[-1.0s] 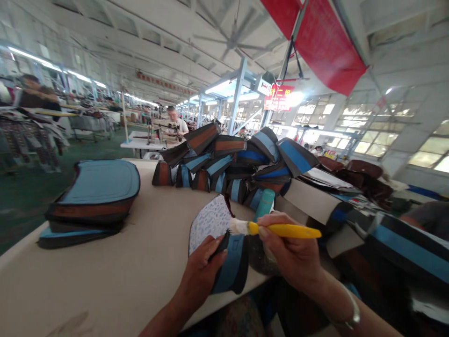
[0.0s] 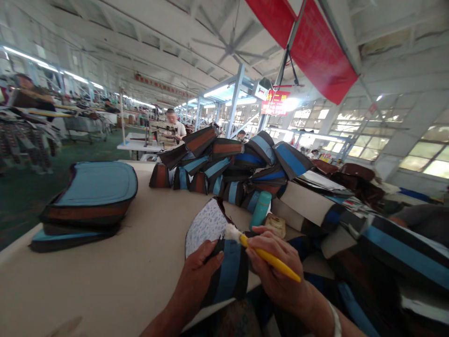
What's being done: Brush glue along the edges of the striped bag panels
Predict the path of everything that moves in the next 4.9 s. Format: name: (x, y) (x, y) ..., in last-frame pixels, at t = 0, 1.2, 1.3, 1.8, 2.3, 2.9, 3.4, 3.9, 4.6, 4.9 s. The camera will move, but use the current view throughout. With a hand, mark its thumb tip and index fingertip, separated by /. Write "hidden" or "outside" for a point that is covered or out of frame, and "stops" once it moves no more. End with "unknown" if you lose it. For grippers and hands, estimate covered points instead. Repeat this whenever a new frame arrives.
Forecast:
yellow-handled glue brush: (261, 253) (260, 255) (270, 237) (209, 267) (205, 257) (210, 218) (238, 232) (261, 252) (246, 255) (209, 247)
striped bag piece with floral lining: (216, 247) (212, 253) (212, 253) (189, 258) (188, 261) (188, 278) (186, 260) (169, 266) (159, 251) (161, 257)
left hand: (223, 252)/(227, 251) (231, 278)/(237, 269) (224, 275)/(231, 266) (160, 257)/(166, 247) (164, 250)/(167, 254) (168, 258)/(171, 266) (153, 233)/(151, 240) (135, 221)/(144, 217) (179, 286)/(186, 267) (176, 289)/(185, 289)
right hand: (256, 248)/(252, 244) (258, 252)/(256, 254) (266, 240)/(264, 241) (220, 249)/(216, 257) (213, 240)/(212, 247) (200, 215)/(200, 219) (239, 224)/(239, 225) (264, 247)/(266, 248) (246, 249)/(249, 249) (209, 239)/(210, 244)

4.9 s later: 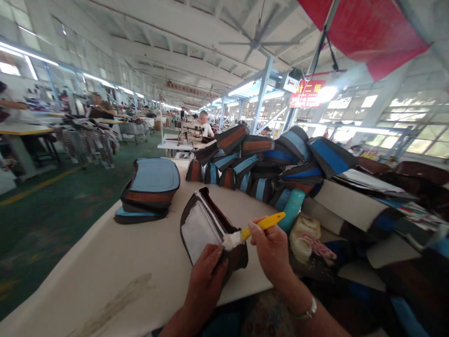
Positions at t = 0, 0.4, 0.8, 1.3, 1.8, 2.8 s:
yellow-handled glue brush: (253, 229) (265, 218) (271, 216) (271, 236) (262, 226) (231, 231)
striped bag piece with floral lining: (212, 232) (212, 235) (211, 230) (214, 235) (211, 235) (205, 256)
left hand: (227, 259)/(232, 261) (219, 256)/(224, 259) (214, 251)/(222, 241) (228, 268)/(237, 260) (221, 252)/(229, 246) (191, 237)/(183, 248)
right hand: (253, 222)/(253, 227) (260, 214)/(259, 220) (266, 211)/(265, 216) (262, 233)/(262, 242) (263, 221)/(263, 227) (234, 223)/(235, 229)

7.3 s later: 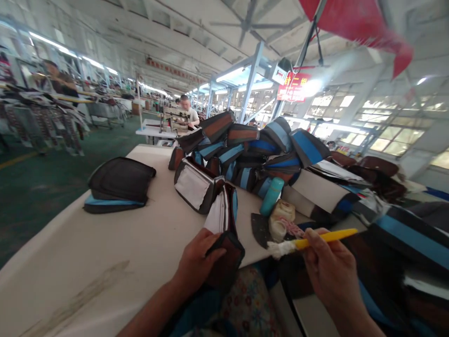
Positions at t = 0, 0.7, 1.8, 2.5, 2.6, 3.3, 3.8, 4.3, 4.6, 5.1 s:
yellow-handled glue brush: (309, 242) (277, 215) (300, 218) (294, 223) (297, 221) (299, 215) (299, 201) (265, 210) (260, 209) (278, 218)
striped bag piece with light blue panel: (222, 234) (236, 233) (236, 230) (242, 227) (241, 229) (239, 219) (243, 229) (242, 231) stops
left hand: (221, 249)/(225, 241) (245, 243)/(248, 249) (243, 244)/(242, 240) (249, 241)/(251, 236) (251, 240)/(253, 236) (250, 236)/(260, 235) (266, 243)/(271, 243) (271, 250)/(273, 256) (268, 250)/(271, 256) (254, 240)/(263, 239)
right hand: (309, 232)/(311, 238) (269, 207)/(272, 218) (293, 214)/(296, 225) (288, 224)/(292, 229) (290, 223)/(294, 228) (293, 213)/(296, 217) (292, 198)/(300, 210) (270, 214)/(274, 217) (266, 214)/(270, 215) (273, 216)/(286, 226)

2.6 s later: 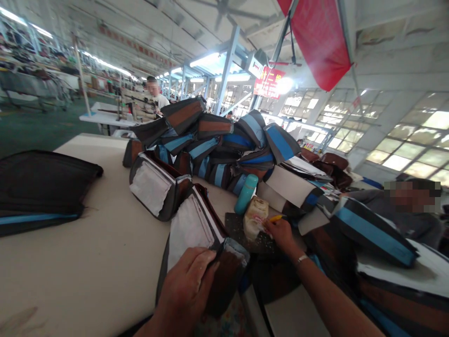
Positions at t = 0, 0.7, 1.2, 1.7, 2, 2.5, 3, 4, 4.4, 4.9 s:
yellow-handled glue brush: (271, 221) (273, 215) (272, 209) (232, 221) (228, 220) (246, 233) (258, 232) (148, 249) (121, 255) (204, 233)
striped bag piece with light blue panel: (202, 248) (201, 235) (206, 246) (206, 248) (205, 249) (201, 253) (195, 253) (122, 311) (117, 313) (108, 318)
left hand: (214, 262)/(218, 256) (212, 258)/(226, 252) (234, 262)/(240, 260) (240, 268)/(242, 276) (236, 270)/(239, 277) (219, 261)/(229, 258) (204, 255)/(211, 248) (94, 289)/(116, 279) (102, 283)/(117, 284) (35, 303)/(62, 300)
right hand: (264, 223)/(268, 228) (266, 213)/(269, 218) (264, 206)/(273, 220) (239, 225)/(243, 229) (235, 225)/(239, 226) (241, 231)/(256, 244) (249, 231)/(265, 246) (141, 236)/(145, 246) (114, 255)/(110, 263) (193, 226)/(193, 227)

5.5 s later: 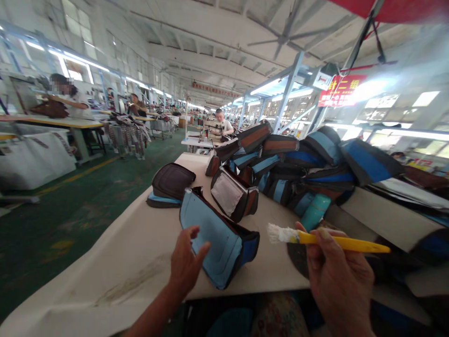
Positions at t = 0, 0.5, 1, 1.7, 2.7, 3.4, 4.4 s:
yellow-handled glue brush: (323, 241) (310, 236) (281, 226) (296, 231) (291, 225) (256, 227) (220, 276)
striped bag piece with light blue panel: (216, 238) (216, 230) (222, 240) (224, 241) (220, 241) (221, 242) (208, 243)
left hand: (208, 239)/(199, 227) (236, 248)/(239, 237) (233, 252)/(238, 244) (234, 251)/(235, 234) (241, 258)/(246, 254) (256, 265)/(256, 272) (197, 256)/(195, 245)
right hand: (318, 230)/(318, 235) (310, 229)/(304, 233) (270, 226)/(270, 229) (283, 228)/(284, 232) (278, 219)/(279, 227) (249, 224)/(257, 234) (232, 250)/(232, 262)

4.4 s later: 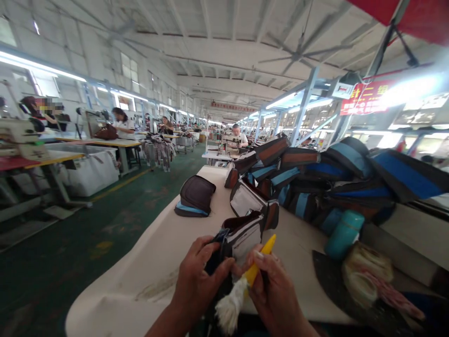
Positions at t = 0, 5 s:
yellow-handled glue brush: (248, 277) (397, 270)
striped bag piece with light blue panel: (235, 248) (243, 193)
black bag piece with blue stripe: (195, 197) (281, 257)
left hand: (226, 259)/(224, 249) (279, 276)/(277, 270)
right hand: (258, 255)/(258, 266) (381, 265)/(389, 277)

